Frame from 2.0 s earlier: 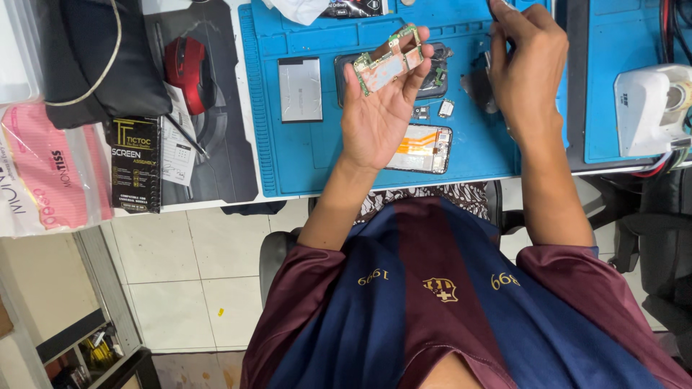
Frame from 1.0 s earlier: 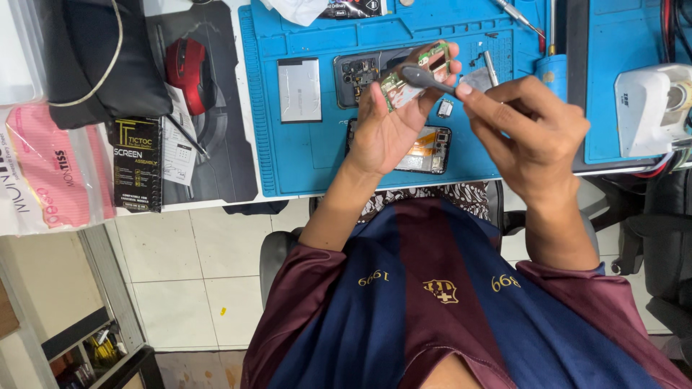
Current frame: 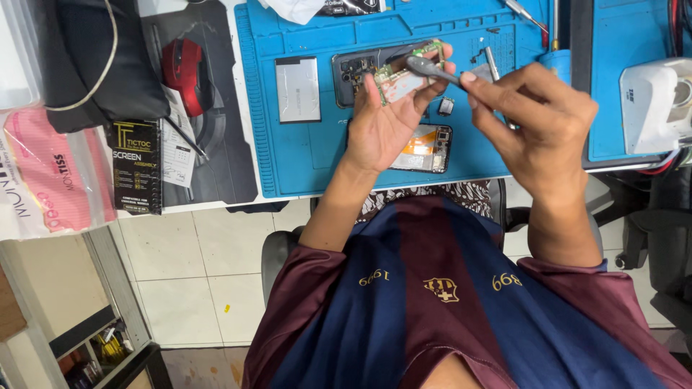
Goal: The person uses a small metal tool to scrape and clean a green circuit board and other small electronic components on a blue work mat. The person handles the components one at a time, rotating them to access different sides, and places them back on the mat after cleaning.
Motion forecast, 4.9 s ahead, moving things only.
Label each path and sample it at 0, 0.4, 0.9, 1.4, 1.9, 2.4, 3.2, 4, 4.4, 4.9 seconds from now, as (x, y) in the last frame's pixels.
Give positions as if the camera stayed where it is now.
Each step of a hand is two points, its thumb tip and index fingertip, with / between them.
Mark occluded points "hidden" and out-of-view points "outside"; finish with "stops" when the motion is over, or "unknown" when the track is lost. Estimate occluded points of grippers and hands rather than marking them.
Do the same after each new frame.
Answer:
green circuit board with copper shielding: (409, 73) (414, 75) (419, 80) (424, 81) (423, 72) (406, 60) (401, 61) (412, 75) (414, 78) (414, 86)
gray toothbrush-like cleaning tool: (439, 72) (445, 71) (446, 76) (442, 83) (450, 75) (421, 109) (404, 100) (421, 87) (430, 80) (453, 66)
left hand: (365, 76)/(424, 54) (371, 79)/(429, 56) (378, 80)/(430, 62) (384, 77)/(438, 66) (389, 80)/(439, 53) (369, 74)/(418, 31) (375, 93)/(410, 30) (377, 104)/(422, 42) (378, 109)/(426, 44) (382, 109)/(425, 46)
right hand: (474, 97)/(473, 74) (476, 100)/(477, 79) (479, 97)/(481, 77) (493, 99)/(497, 79) (490, 97)/(491, 80) (462, 133)/(453, 110) (440, 132)/(434, 105) (452, 118)/(448, 91) (456, 121)/(451, 93) (478, 106)/(480, 80)

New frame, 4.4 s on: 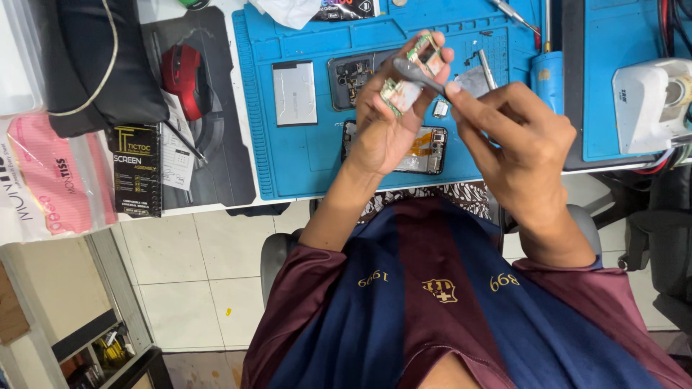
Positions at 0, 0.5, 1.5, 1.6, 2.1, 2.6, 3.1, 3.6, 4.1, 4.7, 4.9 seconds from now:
green circuit board with copper shielding: (411, 78) (411, 86) (417, 83) (416, 79) (414, 76) (411, 73) (413, 75) (420, 78) (426, 82) stops
gray toothbrush-like cleaning tool: (426, 80) (449, 66) (477, 51) (463, 57) (472, 66) (473, 68) (476, 70) (483, 80) (455, 83) (446, 87) (448, 83)
left hand: (375, 109)/(423, 45) (379, 110)/(422, 47) (376, 101)/(422, 58) (378, 99)/(419, 56) (379, 94)/(426, 47) (378, 97)/(426, 46) (380, 101)/(428, 50) (383, 99)/(428, 53) (390, 108)/(431, 60) (398, 114)/(434, 59) (396, 111)/(433, 57)
right hand: (453, 121)/(448, 93) (474, 105)/(475, 79) (502, 85)/(504, 67) (500, 88)/(504, 68) (504, 98)/(513, 73) (506, 106)/(512, 83) (505, 102)/(514, 80) (510, 112)/(517, 90) (490, 103)/(497, 80) (484, 115)/(487, 93) (478, 118)/(482, 95)

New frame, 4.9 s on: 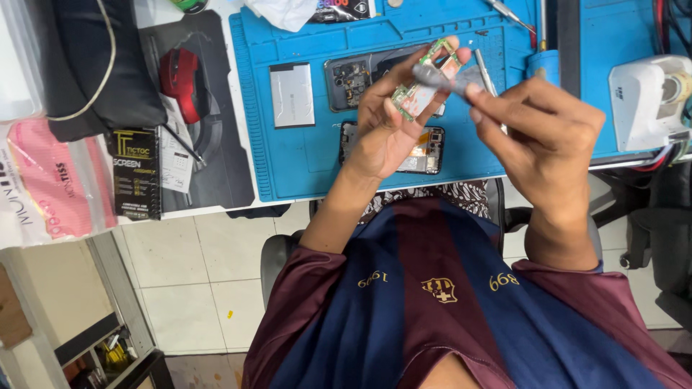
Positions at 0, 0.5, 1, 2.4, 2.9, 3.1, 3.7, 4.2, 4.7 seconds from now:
green circuit board with copper shielding: (425, 83) (429, 78) (415, 70) (417, 71) (419, 74) (413, 77) (413, 82) (411, 71) (402, 70)
gray toothbrush-like cleaning tool: (444, 83) (428, 102) (419, 107) (424, 91) (439, 71) (447, 63) (449, 61) (467, 58) (461, 59)
left hand: (393, 111)/(430, 57) (402, 107)/(432, 51) (387, 99)/(421, 42) (396, 107)/(420, 47) (386, 106)/(424, 52) (383, 102)/(422, 47) (384, 102)/(425, 50) (384, 94)/(423, 47) (375, 92)/(413, 47)
right hand: (475, 117)/(478, 94) (469, 128)/(467, 106) (463, 134)/(458, 110) (460, 122)/(457, 97) (468, 102)/(471, 78) (469, 94)/(474, 72) (479, 88)/(485, 71) (497, 94)/(502, 73) (495, 93)/(502, 68)

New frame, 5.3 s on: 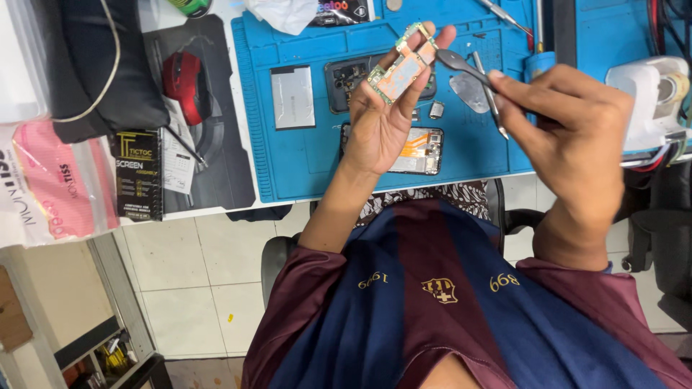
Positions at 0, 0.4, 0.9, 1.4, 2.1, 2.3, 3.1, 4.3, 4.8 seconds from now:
green circuit board with copper shielding: (402, 67) (402, 69) (410, 73) (411, 70) (399, 81) (402, 83) (404, 72) (405, 75) (396, 75)
gray toothbrush-like cleaning tool: (467, 68) (475, 49) (427, 69) (410, 89) (394, 103) (401, 95) (404, 100) (408, 107) (410, 114)
left hand: (372, 88)/(415, 43) (372, 93)/(411, 48) (376, 100)/(421, 49) (376, 98)/(418, 46) (372, 104)/(404, 63) (372, 104)/(403, 82) (372, 92)/(411, 57) (372, 98)/(413, 56) (364, 94)/(406, 56)
right hand: (493, 96)/(496, 70) (503, 85)/(508, 57) (459, 98)/(459, 75) (441, 116)/(438, 91) (431, 127)/(421, 103) (435, 119)/(428, 94) (436, 126)/(430, 103) (439, 135)/(438, 111) (436, 137)/(431, 113)

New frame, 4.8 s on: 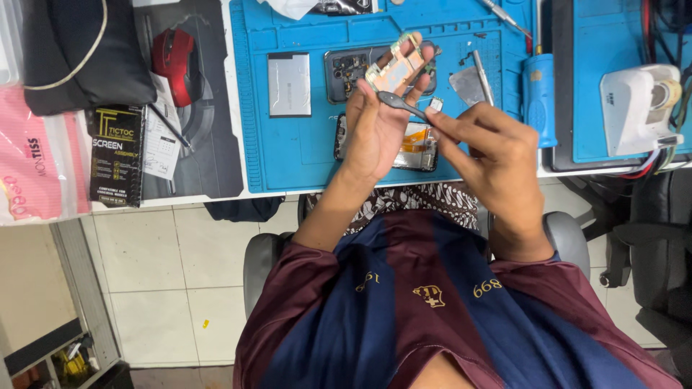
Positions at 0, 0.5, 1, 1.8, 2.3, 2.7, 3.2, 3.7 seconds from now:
green circuit board with copper shielding: (396, 68) (400, 67) (389, 57) (402, 75) (401, 75) (369, 71) (346, 74) (348, 77)
gray toothbrush-like cleaning tool: (408, 107) (401, 101) (415, 107) (420, 83) (409, 89) (467, 50) (468, 36) (474, 38)
left hand: (363, 85)/(406, 51) (365, 89)/(405, 48) (357, 76)/(399, 38) (367, 100)/(406, 53) (366, 102)/(409, 55) (353, 92)/(360, 42) (352, 97)/(320, 46) (350, 102)/(327, 44)
right hand: (432, 131)/(429, 106) (428, 130)/(429, 105) (438, 136)/(437, 109) (445, 105)/(448, 81) (440, 105)/(442, 85) (471, 86)/(479, 62) (480, 70)/(485, 48) (489, 73)/(491, 53)

